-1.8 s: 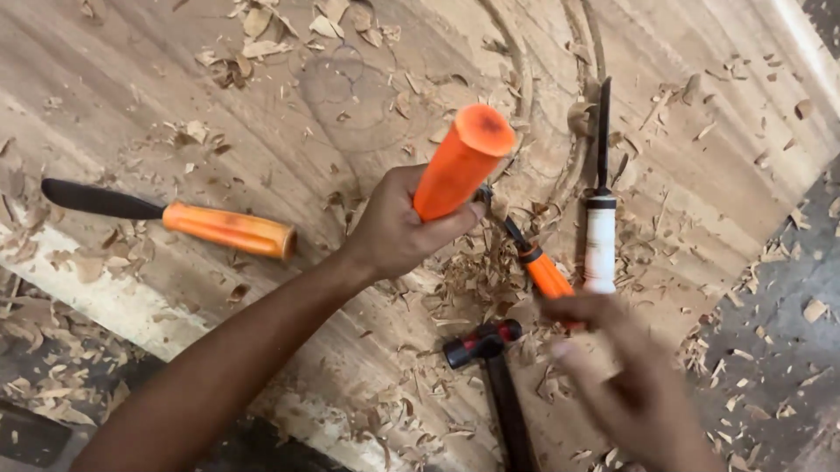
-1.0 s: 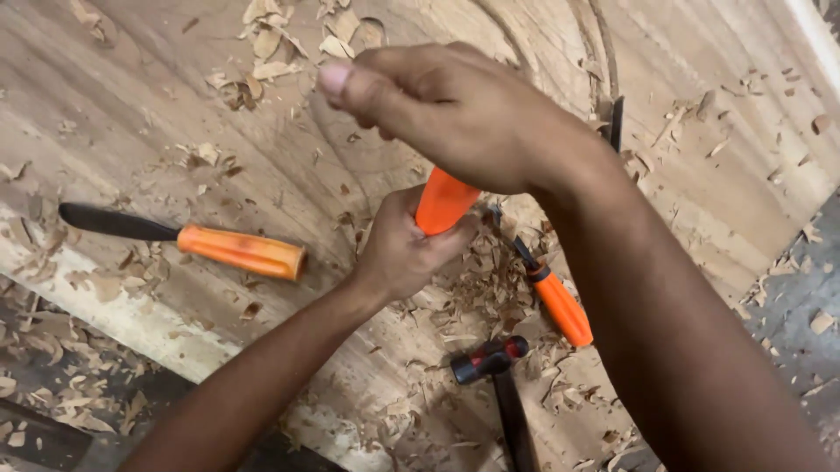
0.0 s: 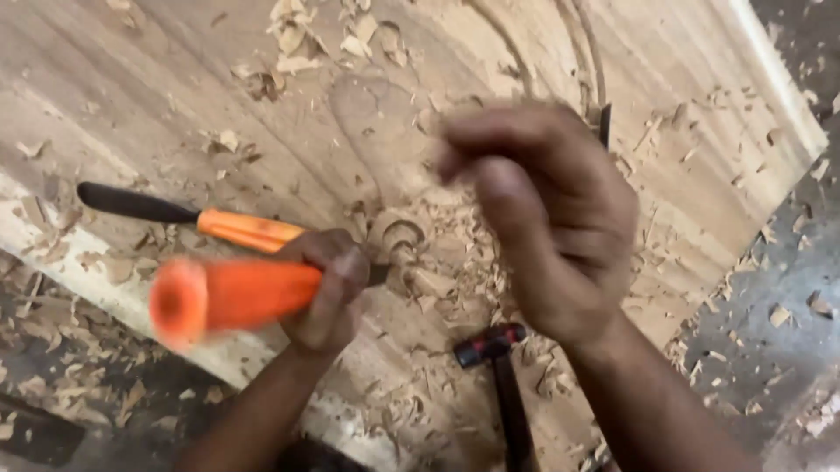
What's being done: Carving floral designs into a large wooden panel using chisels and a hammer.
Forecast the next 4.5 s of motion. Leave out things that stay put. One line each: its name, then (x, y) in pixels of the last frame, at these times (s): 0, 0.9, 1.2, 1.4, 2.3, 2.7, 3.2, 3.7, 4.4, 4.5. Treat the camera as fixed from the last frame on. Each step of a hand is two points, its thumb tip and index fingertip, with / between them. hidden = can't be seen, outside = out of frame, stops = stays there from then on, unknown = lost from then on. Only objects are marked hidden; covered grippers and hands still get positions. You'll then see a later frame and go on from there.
large chisel with bright orange handle: (269, 291) hidden hidden hidden (459, 164) (386, 214) (369, 286) (312, 311) (355, 266) (380, 275)
left hand: (356, 267)/(344, 276) (455, 221)/(456, 197) (435, 218)/(433, 198) (425, 219)/(421, 204) (491, 184)/(486, 181) (423, 206)/(419, 213) (386, 248)/(391, 253) (336, 289)/(346, 294) (405, 267)/(379, 247) (405, 289)/(378, 256)
right hand: (463, 177)/(440, 163) (345, 86)/(326, 59) (205, 300)/(208, 221) (247, 318)/(214, 245) (427, 20)/(408, 29) (225, 124)/(255, 125) (183, 395)/(214, 325) outside (472, 364)/(454, 360) (515, 351)/(504, 334)

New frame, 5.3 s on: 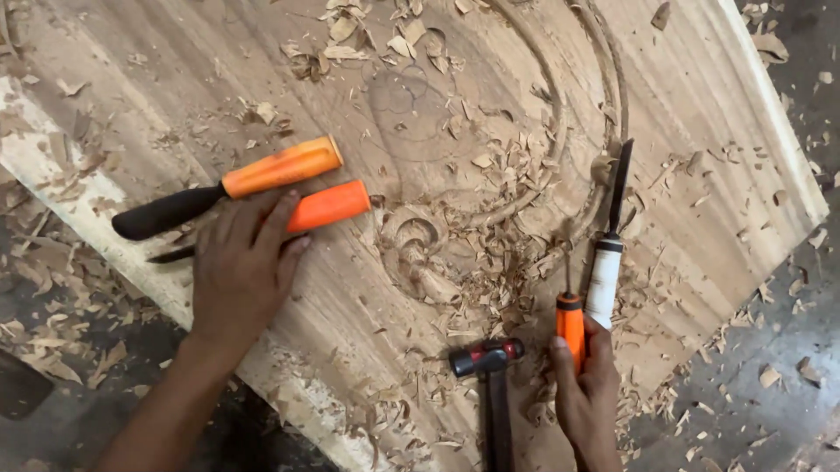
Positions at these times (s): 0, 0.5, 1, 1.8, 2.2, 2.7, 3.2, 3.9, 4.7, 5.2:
large chisel with bright orange handle: (276, 223) (398, 214) (414, 218) (488, 306) (523, 349) (538, 371) (539, 346) (529, 377) (522, 371) (511, 396)
small narrow chisel with orange handle: (568, 302) (541, 305) (557, 303) (555, 315) stops
left hand: (305, 243)/(294, 196) (447, 245)/(437, 229) (465, 218)/(447, 216) (474, 277)/(457, 257) (536, 363)/(539, 342) (524, 377)/(539, 362) (548, 353)/(552, 332) (518, 366)/(521, 364) (510, 364)/(537, 351) (501, 387)/(517, 387)
right hand: (560, 341)/(568, 318) (544, 345)/(573, 315) (550, 342)/(556, 319) (290, 280)/(308, 195) (735, 359)/(688, 327) (728, 449)/(644, 393) outside/(754, 406) (798, 433)/(688, 378) (761, 454)/(646, 367) (714, 465)/(603, 406)

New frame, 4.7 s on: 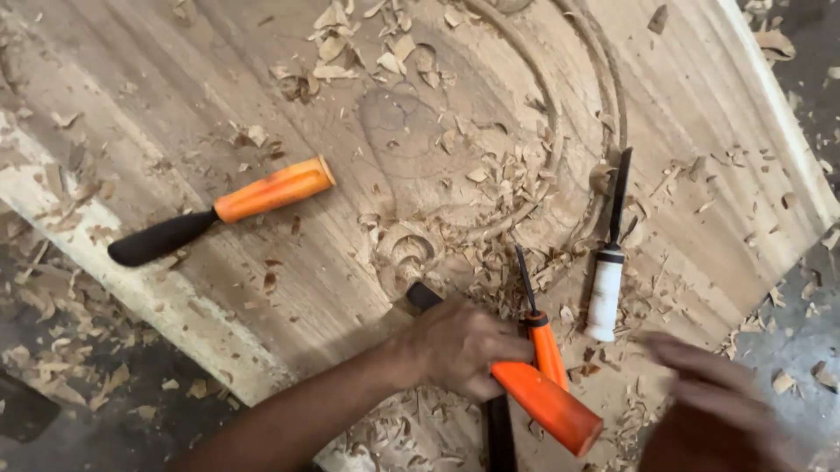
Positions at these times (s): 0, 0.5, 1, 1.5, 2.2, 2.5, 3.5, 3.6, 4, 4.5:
large chisel with bright orange handle: (504, 370) (496, 397) (495, 382) (417, 334) (348, 262) (311, 280) (305, 254) (309, 229) (315, 177) (287, 54)
wide gouge with yellow-orange handle: (220, 210) (220, 210) (220, 210) (220, 210) (220, 210) (220, 210) (260, 204) (260, 200) (278, 145) (242, 17)
small narrow chisel with orange handle: (535, 319) (535, 319) (535, 319) (535, 319) (535, 319) (535, 319) (597, 300) (614, 297) (649, 293) (641, 289)
chisel with white handle: (610, 252) (610, 252) (610, 252) (610, 252) (610, 252) (610, 252) (638, 254) (643, 253) (666, 253) (671, 248)
left hand: (493, 364)/(518, 350) (486, 388)/(501, 387) (475, 383)/(508, 378) (460, 360)/(454, 335) (388, 272)/(370, 249) (342, 292)/(337, 252) (314, 271)/(306, 215) (306, 249)/(310, 207) (327, 196)/(341, 153) (303, 76)/(263, 12)
right hand: (710, 424)/(610, 352) (686, 451)/(582, 401) (571, 423)/(580, 396) (495, 368)/(501, 342) (415, 309)/(420, 267) (435, 329)/(449, 307) (592, 326)/(624, 311) (608, 325)/(641, 310) (636, 319)/(673, 299) (635, 316)/(653, 287)

